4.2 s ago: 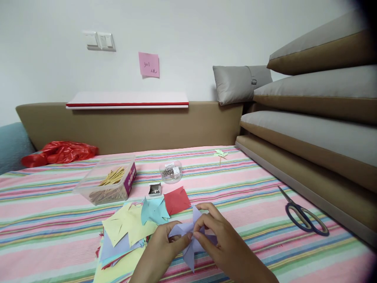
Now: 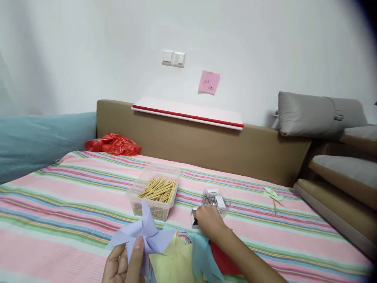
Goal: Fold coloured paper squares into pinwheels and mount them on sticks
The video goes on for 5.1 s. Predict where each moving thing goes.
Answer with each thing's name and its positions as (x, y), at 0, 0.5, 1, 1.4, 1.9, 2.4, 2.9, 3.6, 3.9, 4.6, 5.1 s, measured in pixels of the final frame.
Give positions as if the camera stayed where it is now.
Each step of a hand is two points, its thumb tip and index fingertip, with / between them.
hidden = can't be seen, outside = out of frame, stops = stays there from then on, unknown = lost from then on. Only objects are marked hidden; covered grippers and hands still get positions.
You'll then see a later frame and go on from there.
purple paper pinwheel: hidden hidden hidden (186, 231) (223, 241) (237, 248) (240, 250) (242, 252) (242, 252) (244, 252) (275, 272)
right hand: (195, 223)/(196, 215) (199, 220)/(200, 213) (242, 240)/(239, 244) outside outside outside/(258, 276) outside outside outside outside outside

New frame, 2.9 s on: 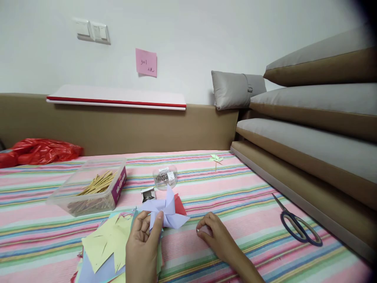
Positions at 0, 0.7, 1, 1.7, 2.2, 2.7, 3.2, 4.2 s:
purple paper pinwheel: (164, 211) (166, 212) (166, 212) (166, 211) (180, 215) (181, 216) stops
small metal thumbtack: (197, 230) hidden hidden (199, 232) (184, 224) (184, 224) hidden hidden
left hand: (162, 210)/(153, 208) (164, 210)/(155, 209) (164, 210)/(156, 209) (165, 212)/(157, 211) (180, 221)/(172, 221) (183, 220)/(175, 219) (183, 220)/(176, 215) (184, 225)/(179, 218)
right hand: (202, 232)/(198, 231) (198, 233)/(193, 236) (199, 236)/(195, 236) (203, 230)/(205, 237) (191, 223)/(188, 228) (191, 223)/(189, 229) (191, 224)/(189, 229) (195, 227)/(191, 232)

